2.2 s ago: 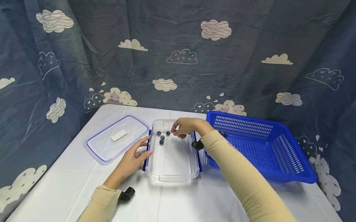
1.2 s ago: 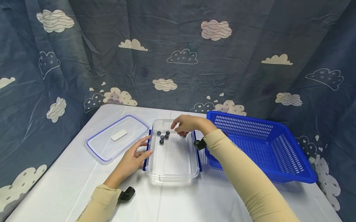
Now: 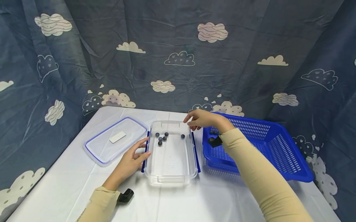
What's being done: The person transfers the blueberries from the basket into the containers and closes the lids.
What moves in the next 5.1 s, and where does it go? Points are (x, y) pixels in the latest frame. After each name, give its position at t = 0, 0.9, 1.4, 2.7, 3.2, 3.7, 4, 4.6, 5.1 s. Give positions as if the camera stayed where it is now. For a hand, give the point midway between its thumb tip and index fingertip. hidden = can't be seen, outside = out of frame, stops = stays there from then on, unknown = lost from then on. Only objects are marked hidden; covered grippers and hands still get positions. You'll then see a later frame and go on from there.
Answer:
blueberry: (223, 135) (223, 135) (223, 135) (224, 135) (223, 134) (223, 130) (219, 126) (209, 122) (201, 121)
right hand: (191, 124) (213, 119) (227, 126) (229, 135) (229, 134) (227, 129) (224, 125) (214, 122) (206, 121)

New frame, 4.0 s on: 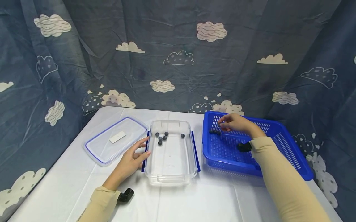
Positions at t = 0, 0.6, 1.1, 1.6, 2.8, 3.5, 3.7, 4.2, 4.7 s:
blueberry: (219, 125) (209, 122) (200, 121) (190, 121) (171, 132) stops
right hand: (223, 125) (214, 122) (205, 120) (195, 121) (176, 131) (178, 129) (183, 126) (192, 121) (202, 119)

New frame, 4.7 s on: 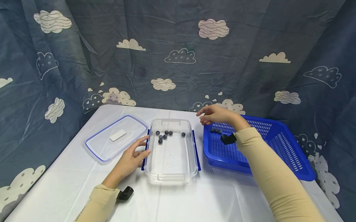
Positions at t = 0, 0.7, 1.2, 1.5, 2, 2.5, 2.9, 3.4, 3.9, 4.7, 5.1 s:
blueberry: (216, 131) (216, 131) (216, 131) (216, 131) (216, 131) (214, 130) (214, 131) (215, 130) (216, 128) (214, 123) (211, 120)
right hand: (203, 118) (218, 120) (225, 126) (224, 128) (222, 130) (219, 130) (218, 131) (220, 130) (221, 128) (220, 122) (217, 120)

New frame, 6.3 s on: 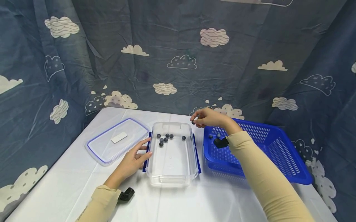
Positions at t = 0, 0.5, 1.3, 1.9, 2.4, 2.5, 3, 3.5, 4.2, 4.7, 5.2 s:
blueberry: (193, 122) (181, 127) (173, 139) stops
right hand: (198, 122) (185, 127) (177, 135) (181, 130) (187, 127) (189, 126) (199, 123) (211, 122) (223, 130) (222, 134) (223, 136)

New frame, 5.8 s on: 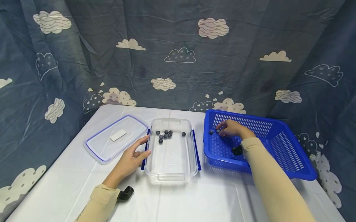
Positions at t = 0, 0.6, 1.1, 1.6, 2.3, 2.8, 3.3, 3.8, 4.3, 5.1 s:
blueberry: (218, 131) (219, 131) (219, 127) (216, 121) (202, 116) (188, 120) (176, 124) (183, 143) stops
right hand: (223, 132) (223, 132) (224, 128) (220, 122) (206, 117) (194, 119) (182, 123) (181, 123) (191, 120) (206, 117)

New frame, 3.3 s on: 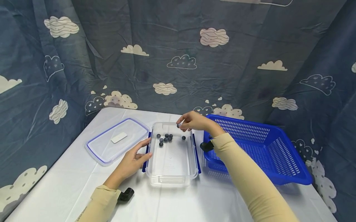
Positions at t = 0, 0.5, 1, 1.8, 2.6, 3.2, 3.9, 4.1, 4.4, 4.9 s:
blueberry: (179, 126) (185, 144) stops
blueberry: (211, 137) (211, 137) (211, 137) (211, 137) (211, 137) (211, 137) (210, 136) (210, 136) (211, 133) (214, 127)
right hand: (183, 126) (182, 126) (192, 123) (206, 121) (217, 124) (215, 133) (215, 136) (215, 136) (216, 133) (218, 127)

